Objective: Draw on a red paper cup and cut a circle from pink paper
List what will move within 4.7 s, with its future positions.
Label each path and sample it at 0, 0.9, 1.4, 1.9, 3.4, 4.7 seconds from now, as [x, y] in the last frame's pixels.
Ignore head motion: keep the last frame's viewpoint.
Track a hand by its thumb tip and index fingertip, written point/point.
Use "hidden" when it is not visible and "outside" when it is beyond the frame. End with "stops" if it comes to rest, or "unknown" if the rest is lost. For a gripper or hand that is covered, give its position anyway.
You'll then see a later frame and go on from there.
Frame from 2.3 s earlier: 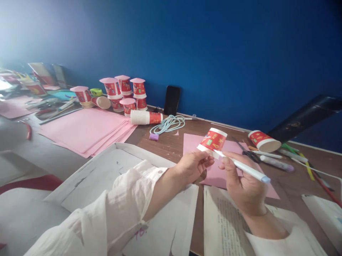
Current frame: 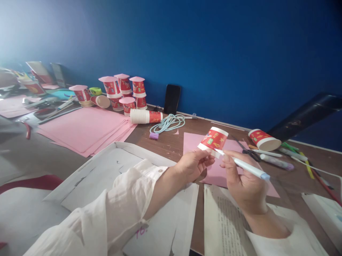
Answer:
white marker with light blue end: [243, 164] [241, 165] [241, 165] [240, 165] [249, 166] [251, 166]
right hand: [227, 159]/[224, 151] [227, 160]/[224, 153] [226, 160]/[223, 153] [225, 161]/[222, 154] [230, 160]/[227, 154] [234, 160]/[232, 153]

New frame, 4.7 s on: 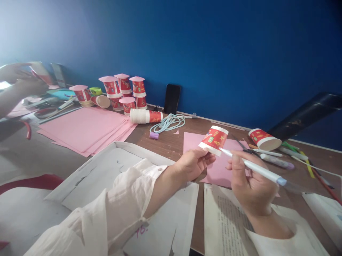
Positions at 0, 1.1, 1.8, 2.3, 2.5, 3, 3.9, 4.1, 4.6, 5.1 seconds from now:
red and white paper cup: [214, 140] [214, 141] [215, 139] [216, 139] [216, 139] [215, 139] [220, 141] [226, 145] [227, 146] [217, 138]
white marker with light blue end: [251, 166] [249, 164] [248, 164] [250, 165] [250, 165] [250, 166] [255, 156] [247, 155] [248, 155] [254, 165]
left hand: [207, 149]/[211, 148] [211, 150]/[214, 150] [213, 151]/[217, 151] [214, 151]/[216, 150] [212, 151]/[216, 149] [212, 151]/[217, 149] [219, 155]/[223, 154] [225, 160]/[229, 160] [218, 154]/[223, 156] [212, 150]/[216, 150]
right hand: [234, 159]/[232, 152] [233, 158]/[230, 151] [232, 159]/[231, 149] [233, 159]/[233, 149] [233, 159]/[231, 150] [233, 160]/[232, 149] [252, 144]/[245, 139] [237, 142]/[231, 141] [238, 144]/[233, 140] [237, 159]/[236, 147]

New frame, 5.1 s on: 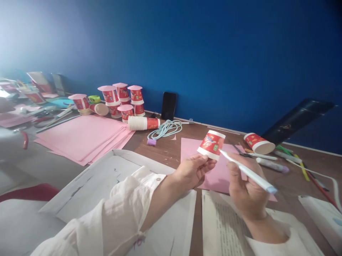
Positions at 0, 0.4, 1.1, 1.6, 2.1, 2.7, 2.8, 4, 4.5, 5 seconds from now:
red and white paper cup: [212, 144] [213, 144] [213, 145] [214, 145] [214, 145] [222, 152] [220, 148] [204, 137] stops
white marker with light blue end: [247, 171] [240, 171] [237, 169] [238, 169] [257, 166] [248, 159] [245, 154] [232, 137] [225, 137] [226, 137]
left hand: [207, 156]/[211, 156] [210, 156]/[213, 156] [211, 156]/[215, 156] [211, 156]/[215, 157] [208, 157]/[214, 157] [215, 161]/[220, 163] [215, 157]/[219, 158] [192, 130]/[202, 132] [193, 131]/[201, 132] [195, 131]/[202, 133]
right hand: [231, 164]/[229, 153] [224, 166]/[223, 157] [223, 164]/[220, 156] [222, 164]/[220, 155] [241, 159]/[243, 148] [240, 142]/[226, 145] [238, 137]/[225, 142] [225, 131]/[230, 125] [215, 134]/[210, 131] [216, 133]/[212, 130]

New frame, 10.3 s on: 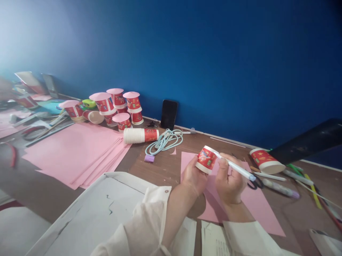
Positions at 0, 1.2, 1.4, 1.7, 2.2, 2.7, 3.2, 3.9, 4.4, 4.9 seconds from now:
white marker with light blue end: [236, 166] [235, 166] [235, 166] [235, 167] [233, 166] [232, 167] stops
right hand: [223, 161]/[220, 155] [222, 161]/[220, 155] [222, 161]/[220, 155] [222, 161]/[219, 155] [221, 161]/[218, 156] stops

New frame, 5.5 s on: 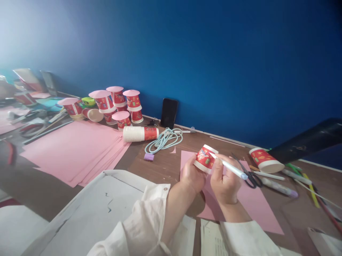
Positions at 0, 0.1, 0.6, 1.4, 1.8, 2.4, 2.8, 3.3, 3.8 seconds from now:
white marker with light blue end: [230, 166] [230, 166] [231, 166] [232, 166] [231, 165] [231, 166] [231, 166] [244, 165] [233, 165]
left hand: [196, 154]/[205, 153] [196, 154]/[205, 153] [195, 153]/[204, 152] [196, 154]/[203, 152] [197, 153]/[202, 153] [197, 154]/[204, 152] [197, 153]/[204, 153] [195, 151]/[204, 152] [216, 159]/[218, 156]
right hand: [218, 160]/[215, 155] [219, 160]/[216, 155] [219, 160]/[216, 155] [222, 160]/[219, 155] [221, 160]/[220, 154] [220, 160]/[216, 156] [219, 160]/[216, 157] [237, 155]/[235, 149] [226, 152]/[221, 151]

